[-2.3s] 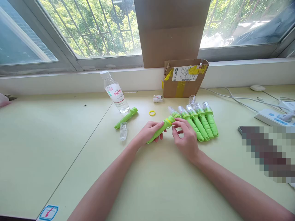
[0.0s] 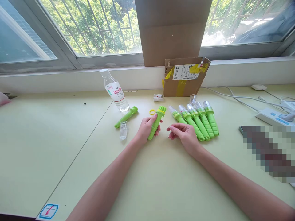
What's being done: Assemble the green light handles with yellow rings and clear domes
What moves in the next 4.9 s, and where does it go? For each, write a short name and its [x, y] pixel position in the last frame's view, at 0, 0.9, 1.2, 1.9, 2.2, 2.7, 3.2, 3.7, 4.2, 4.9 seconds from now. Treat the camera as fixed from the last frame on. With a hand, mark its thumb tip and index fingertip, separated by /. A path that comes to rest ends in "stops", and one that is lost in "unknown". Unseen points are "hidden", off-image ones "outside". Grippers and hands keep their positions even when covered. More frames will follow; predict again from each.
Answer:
green light handle with yellow ring: [156, 123] [156, 123] [156, 123] [157, 124] [157, 124] [159, 125] [163, 125] [167, 124] [170, 123] [168, 122]
left hand: [158, 114]/[162, 122] [158, 114]/[162, 122] [158, 114]/[163, 122] [159, 116]/[164, 123] [159, 116]/[164, 123] [166, 120]/[164, 122] [168, 120]/[156, 113] [168, 120]/[160, 111] [152, 105]/[154, 108] [158, 106]/[158, 97]
right hand: [170, 127]/[169, 129] [174, 124]/[167, 129] [167, 131]/[165, 128] [167, 130]/[166, 132] [169, 129]/[167, 132] [169, 128]/[166, 124] [163, 135]/[166, 120] [168, 134]/[165, 124] [169, 131]/[168, 127] [168, 130]/[167, 126]

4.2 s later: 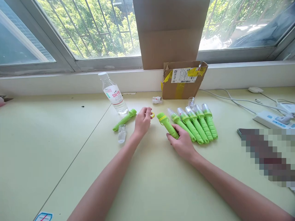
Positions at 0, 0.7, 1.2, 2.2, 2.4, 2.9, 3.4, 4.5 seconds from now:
small white LED module: [157, 102] [157, 102] [156, 100] [155, 106] [157, 107] [154, 108] [161, 105] [161, 108]
clear plastic dome: [122, 134] [122, 134] [122, 134] [122, 134] [122, 134] [122, 134] [122, 134] [143, 99]
left hand: [150, 108]/[153, 111] [157, 108]/[157, 100] [158, 107]/[159, 106] [160, 106]/[157, 104] [160, 106]/[158, 108] [161, 112]/[160, 111] [172, 112]/[169, 109] [145, 95]/[142, 101]
right hand: [168, 135]/[167, 130] [167, 134]/[166, 129] [167, 133]/[166, 129] [168, 134]/[167, 129] [168, 134]/[167, 129] [167, 133]/[171, 132] [167, 131]/[172, 135] [167, 132]/[173, 137]

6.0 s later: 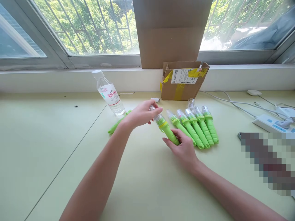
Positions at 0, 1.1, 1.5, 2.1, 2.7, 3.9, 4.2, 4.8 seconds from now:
left hand: [165, 109]/[158, 113] [169, 112]/[163, 104] [168, 111]/[162, 105] [169, 111]/[163, 105] [169, 111]/[163, 105] [168, 111]/[163, 105] [168, 109]/[162, 106] [160, 99]/[156, 108]
right hand: [165, 139]/[168, 133] [167, 136]/[172, 135] [169, 133]/[170, 140] [170, 134]/[171, 143] [170, 133]/[170, 143] [170, 133]/[169, 141] [168, 134]/[169, 142] [166, 137]/[168, 144]

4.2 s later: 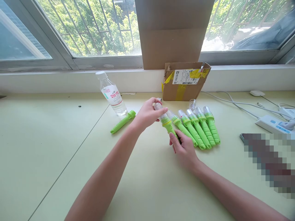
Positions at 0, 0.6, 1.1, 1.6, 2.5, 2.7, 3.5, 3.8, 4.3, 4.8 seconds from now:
green light handle with yellow ring: [170, 130] [167, 132] [169, 131] [169, 141] [171, 144] [171, 142] [172, 137] [174, 139] [170, 136] [172, 133]
small white LED module: [163, 114] [158, 117] [161, 116] hidden hidden [165, 124] hidden hidden hidden hidden
clear plastic dome: [161, 112] [158, 115] [160, 114] [161, 122] [165, 122] [166, 119] [170, 114] [168, 112] [167, 114] [166, 112]
left hand: [170, 109]/[164, 106] [162, 99]/[158, 109] [167, 99]/[162, 108] [174, 103]/[160, 117] [184, 112]/[166, 120] [182, 105]/[168, 120] [185, 107]/[175, 119] [187, 103]/[175, 120] [179, 104]/[172, 116] [180, 104]/[169, 112]
right hand: [170, 134]/[171, 142] [167, 137]/[170, 144] [166, 137]/[170, 139] [160, 146]/[171, 151] [160, 152]/[170, 155] [161, 146]/[170, 152] [165, 141]/[173, 147] [168, 142]/[176, 147] [163, 140]/[170, 148] [164, 138]/[174, 143]

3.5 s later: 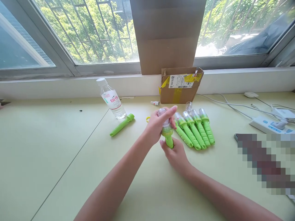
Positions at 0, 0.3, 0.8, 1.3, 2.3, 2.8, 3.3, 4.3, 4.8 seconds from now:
green light handle with yellow ring: [169, 139] [171, 140] [167, 138] [168, 135] [169, 133] [168, 136] [167, 138] [171, 132] [173, 130]
left hand: [178, 110]/[169, 121] [179, 107]/[170, 122] [172, 107]/[167, 118] [174, 107]/[164, 115] [175, 107]/[167, 113] [177, 110]/[165, 116] [173, 112]/[161, 118] [163, 115]/[157, 109] [165, 119]/[164, 116]
right hand: [162, 143]/[170, 149] [165, 144]/[172, 148] [160, 142]/[167, 149] [161, 140]/[170, 144] [162, 137]/[171, 142] [160, 143]/[169, 146] [159, 146]/[168, 147] [172, 138]/[170, 125] [175, 139]/[168, 129]

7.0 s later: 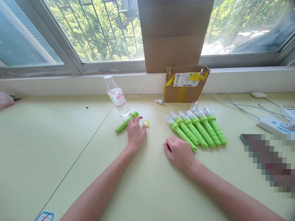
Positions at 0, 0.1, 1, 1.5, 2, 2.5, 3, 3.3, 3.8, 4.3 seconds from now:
yellow ring: [146, 123] [146, 123] [145, 124] [146, 124] [155, 132] [161, 137] [161, 137] [161, 137] [161, 134] [162, 139]
left hand: [143, 126]/[143, 119] [143, 126]/[145, 122] [146, 127]/[147, 126] [148, 125]/[148, 127] [155, 128]/[153, 136] [160, 132]/[159, 140] [160, 132]/[160, 139] [160, 132]/[159, 139] [159, 130]/[158, 139] [160, 132]/[157, 142]
right hand: [167, 144]/[170, 149] [166, 144]/[170, 149] [167, 139]/[168, 141] [169, 136]/[166, 140] [165, 140]/[168, 144] [168, 144]/[172, 146] [170, 146]/[173, 146] [166, 143]/[173, 146] [169, 148]/[165, 137] [168, 147]/[160, 139]

